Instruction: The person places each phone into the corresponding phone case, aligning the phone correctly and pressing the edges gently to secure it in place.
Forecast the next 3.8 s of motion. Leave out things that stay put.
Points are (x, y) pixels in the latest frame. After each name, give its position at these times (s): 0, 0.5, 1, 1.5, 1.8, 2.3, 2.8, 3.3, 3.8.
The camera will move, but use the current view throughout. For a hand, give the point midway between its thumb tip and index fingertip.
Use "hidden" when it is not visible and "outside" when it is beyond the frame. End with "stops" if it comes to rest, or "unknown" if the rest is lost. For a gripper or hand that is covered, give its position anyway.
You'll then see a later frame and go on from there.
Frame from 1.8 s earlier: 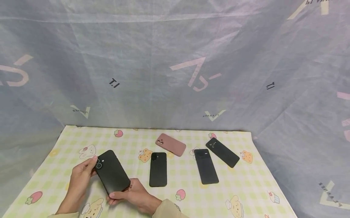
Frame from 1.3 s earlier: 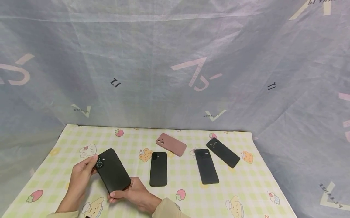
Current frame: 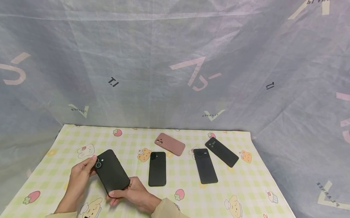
left hand: (96, 157) (98, 156) (102, 160) (108, 166) (109, 167) (110, 166) (109, 164) (105, 163) (104, 163)
right hand: (107, 194) (108, 192) (109, 189) (109, 187) (109, 189) (109, 188) (111, 186) (115, 185) (119, 183)

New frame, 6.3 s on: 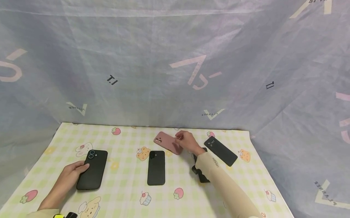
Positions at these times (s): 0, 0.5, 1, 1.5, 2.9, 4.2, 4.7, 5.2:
pink phone case: (168, 143) (169, 143) (168, 142) (168, 143) (168, 143) (170, 144) (172, 146) (175, 150)
right hand: (175, 139) (172, 142) (172, 144) (171, 144) (174, 139) (175, 141) (177, 143) (180, 148)

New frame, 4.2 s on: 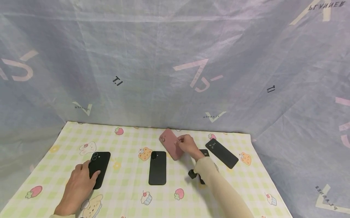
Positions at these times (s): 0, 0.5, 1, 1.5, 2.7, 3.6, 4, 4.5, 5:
pink phone case: (172, 144) (174, 146) (176, 150) (178, 157) (181, 168) stops
left hand: (92, 166) (93, 167) (104, 164) (125, 164) (149, 157) (156, 159) stops
right hand: (177, 142) (179, 144) (181, 149) (182, 156) (185, 168) stops

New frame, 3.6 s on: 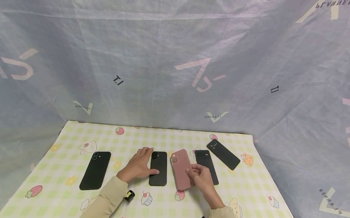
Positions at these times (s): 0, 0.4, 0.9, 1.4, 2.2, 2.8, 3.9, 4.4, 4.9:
black phone: (158, 168) (158, 168) (158, 168) (158, 168) (159, 167) (159, 167) (156, 171) (155, 175) (152, 175)
left hand: (156, 160) (157, 161) (157, 161) (157, 161) (157, 159) (157, 161) (150, 166) (148, 170) (146, 170)

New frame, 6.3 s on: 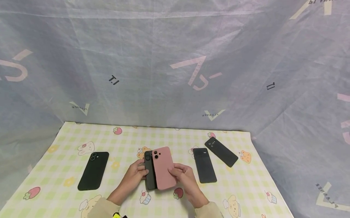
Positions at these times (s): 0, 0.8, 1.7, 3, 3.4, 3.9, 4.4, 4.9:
pink phone case: (164, 168) (161, 168) (162, 169) (159, 170) (159, 171) (159, 171) (157, 166) (155, 163)
right hand: (169, 168) (165, 169) (165, 170) (163, 171) stops

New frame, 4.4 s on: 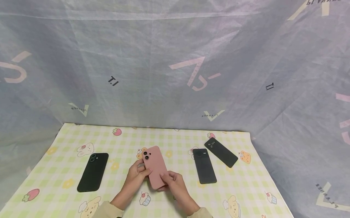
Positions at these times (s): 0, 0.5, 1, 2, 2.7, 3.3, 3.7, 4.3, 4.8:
pink phone case: (156, 167) (154, 164) (152, 166) (153, 179) stops
left hand: (149, 164) (148, 163) (148, 166) (144, 163) (144, 165) (144, 165) (144, 165) (143, 166) (142, 168)

